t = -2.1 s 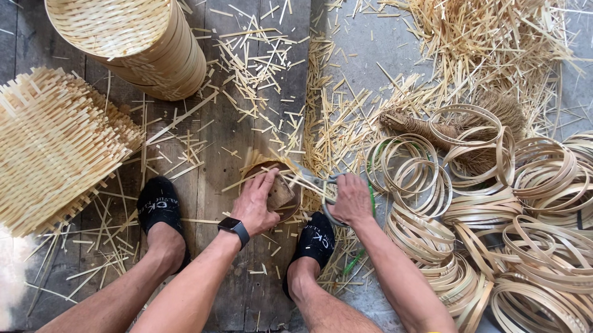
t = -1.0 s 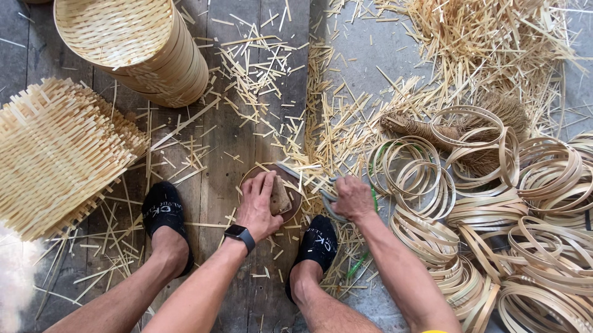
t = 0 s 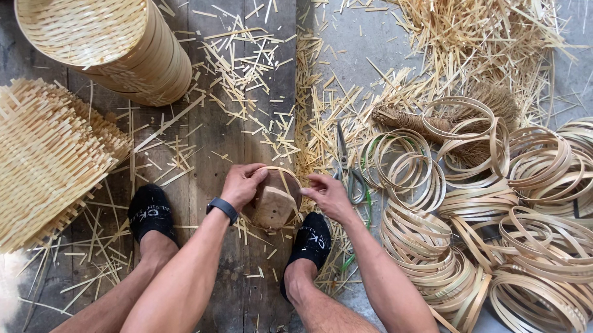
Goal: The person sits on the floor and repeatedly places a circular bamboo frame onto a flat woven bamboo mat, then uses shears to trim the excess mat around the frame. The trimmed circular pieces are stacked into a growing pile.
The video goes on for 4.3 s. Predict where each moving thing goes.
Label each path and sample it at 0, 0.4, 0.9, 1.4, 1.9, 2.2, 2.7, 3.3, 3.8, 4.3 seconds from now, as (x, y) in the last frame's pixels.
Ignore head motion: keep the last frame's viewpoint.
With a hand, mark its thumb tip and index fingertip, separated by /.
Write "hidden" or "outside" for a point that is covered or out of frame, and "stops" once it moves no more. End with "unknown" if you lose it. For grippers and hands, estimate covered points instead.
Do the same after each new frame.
round wooden mold with block handle: (272, 199) (273, 202) (279, 185) (279, 172) (277, 171) (263, 170) (292, 160) (285, 169) (282, 170) (286, 166)
small round woven bamboo tray: (272, 195) (272, 199) (277, 184) (278, 174) (275, 172) (257, 166) (277, 155) (282, 157) stops
left hand: (265, 171)/(265, 167) (268, 173)/(266, 168) (253, 176)/(246, 170) (253, 178)/(253, 179) (256, 184)/(257, 186) (233, 169)/(235, 166) (241, 142)/(249, 135) (280, 148)/(274, 131) (277, 152)/(269, 128) (271, 143)/(268, 138)
right hand: (305, 192)/(310, 179) (297, 189)/(298, 186) (305, 188)/(307, 185) (307, 184)/(305, 182) (303, 188)/(299, 191) (337, 165)/(343, 163) (295, 177)/(308, 158) (269, 196)/(306, 161) (266, 199)/(304, 158) (270, 186)/(307, 155)

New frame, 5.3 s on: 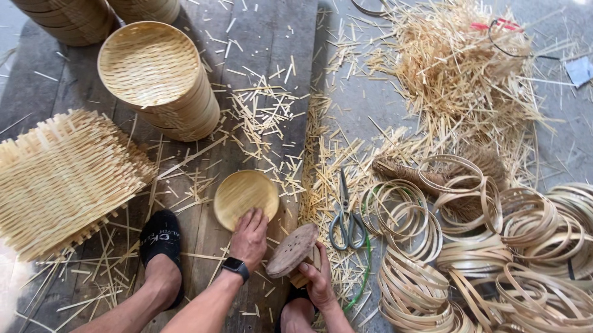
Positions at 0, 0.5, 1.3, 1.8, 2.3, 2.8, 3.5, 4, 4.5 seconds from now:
round wooden mold with block handle: (295, 253) (299, 244) (298, 242) (270, 223) (266, 219) (258, 214) hidden hidden hidden
small round woven bamboo tray: (246, 200) (159, 48) (153, 57) (162, 55) stops
flat woven bamboo mat: (63, 183) (63, 183) (63, 183) (63, 183) (44, 184) outside (261, 226) (260, 222) (293, 213)
left hand: (263, 228)/(266, 214) (163, 92)/(174, 88) (149, 92)/(163, 86) (247, 206)/(250, 202) (117, 213)/(80, 159) (21, 179)/(26, 183) (240, 227)/(220, 203) (233, 220)/(222, 210) (226, 200)/(196, 183)
right hand: (306, 268)/(308, 241) (310, 254)/(311, 231) (312, 249)/(309, 229) (302, 219)/(284, 212) (284, 228)/(280, 236) (297, 229)/(288, 231) (297, 228)/(302, 219) (302, 226)/(308, 217) (401, 225)/(397, 227)

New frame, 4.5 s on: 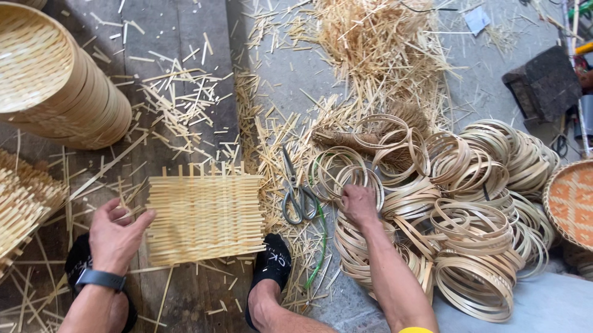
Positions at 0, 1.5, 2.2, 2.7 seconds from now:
thin bamboo ring: (357, 190) (287, 257) (264, 278) (209, 202)
left hand: (152, 215)/(112, 203) (244, 215)/(262, 220) (192, 198)/(205, 246) (137, 188)/(153, 199)
right hand: (348, 197)/(345, 199) (278, 217)/(280, 210) (216, 242)/(225, 235) (281, 181)/(262, 198)

